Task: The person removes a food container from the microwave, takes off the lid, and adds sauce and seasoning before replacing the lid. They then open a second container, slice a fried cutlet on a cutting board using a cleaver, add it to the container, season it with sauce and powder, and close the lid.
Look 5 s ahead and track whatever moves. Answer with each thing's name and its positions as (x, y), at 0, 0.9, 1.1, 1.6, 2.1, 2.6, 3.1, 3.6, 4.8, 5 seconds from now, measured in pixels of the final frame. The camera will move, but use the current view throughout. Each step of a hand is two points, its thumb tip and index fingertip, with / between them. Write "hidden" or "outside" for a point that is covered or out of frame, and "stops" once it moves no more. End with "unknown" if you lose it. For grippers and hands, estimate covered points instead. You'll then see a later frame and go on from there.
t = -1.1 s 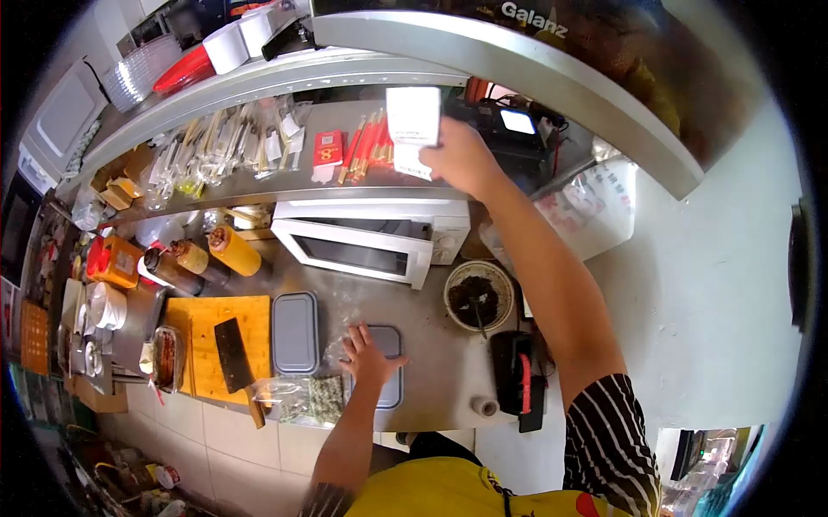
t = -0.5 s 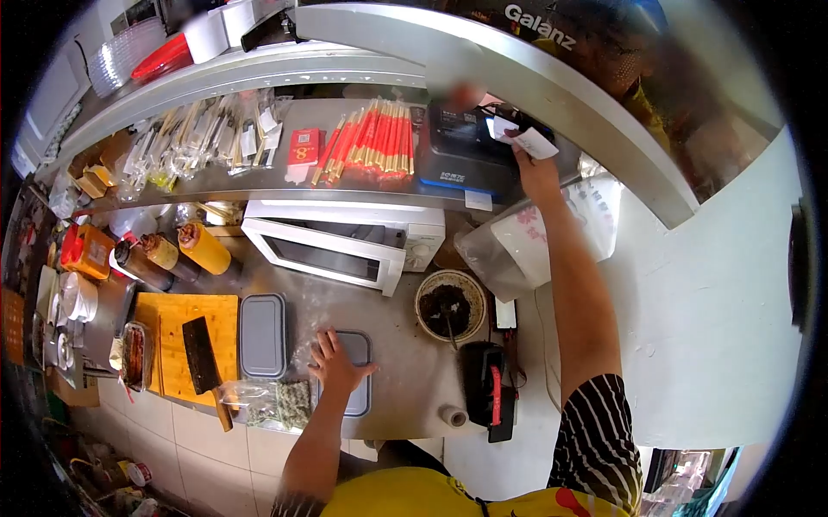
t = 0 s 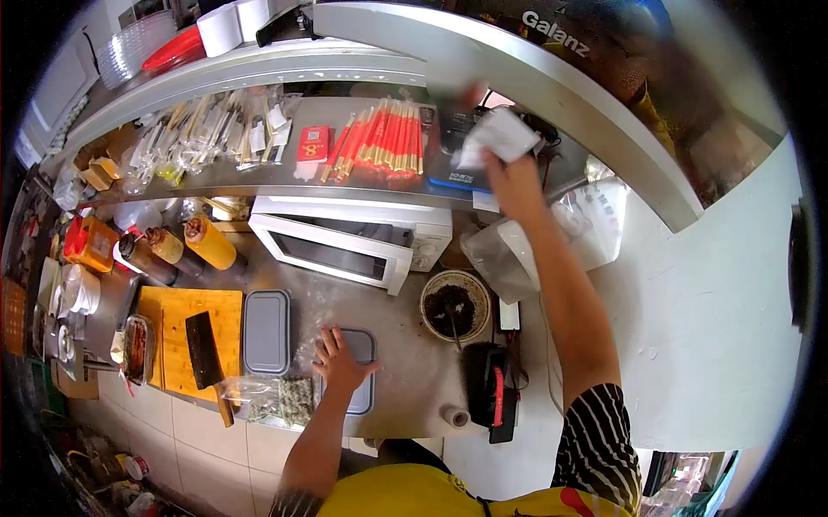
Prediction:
left hand: (378, 367)/(332, 328) (374, 366)/(333, 327) (374, 366)/(335, 327) (330, 378)/(314, 362) (324, 406)/(323, 401) (332, 412)/(325, 401) (323, 378)/(323, 376) (321, 367)/(324, 371) (322, 387)/(313, 367) (302, 418)/(306, 404)
right hand: (483, 155)/(484, 143) (420, 193)/(435, 185) (366, 328)/(375, 330) (378, 367)/(382, 365) (368, 413)/(373, 408) (361, 413)/(368, 410) (371, 411)/(373, 408) (369, 412)/(374, 409) (372, 409)/(377, 407) (367, 399)/(374, 396)

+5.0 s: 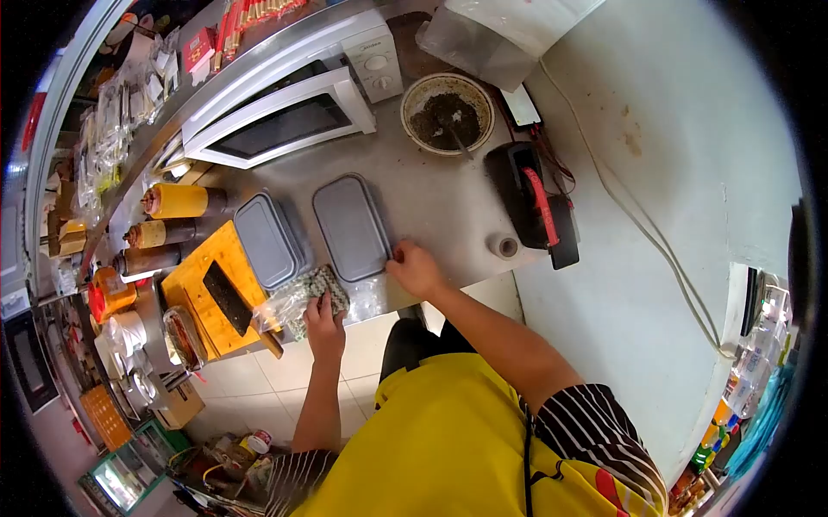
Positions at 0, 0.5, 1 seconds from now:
clear plastic bag of greenish food: (307, 300) (396, 269) (412, 279)
left hand: (335, 313)/(331, 296) (419, 270)/(419, 256) (441, 292)/(442, 272)
right hand: (389, 261)/(398, 254) (457, 322)/(458, 317) (462, 303)/(460, 286)

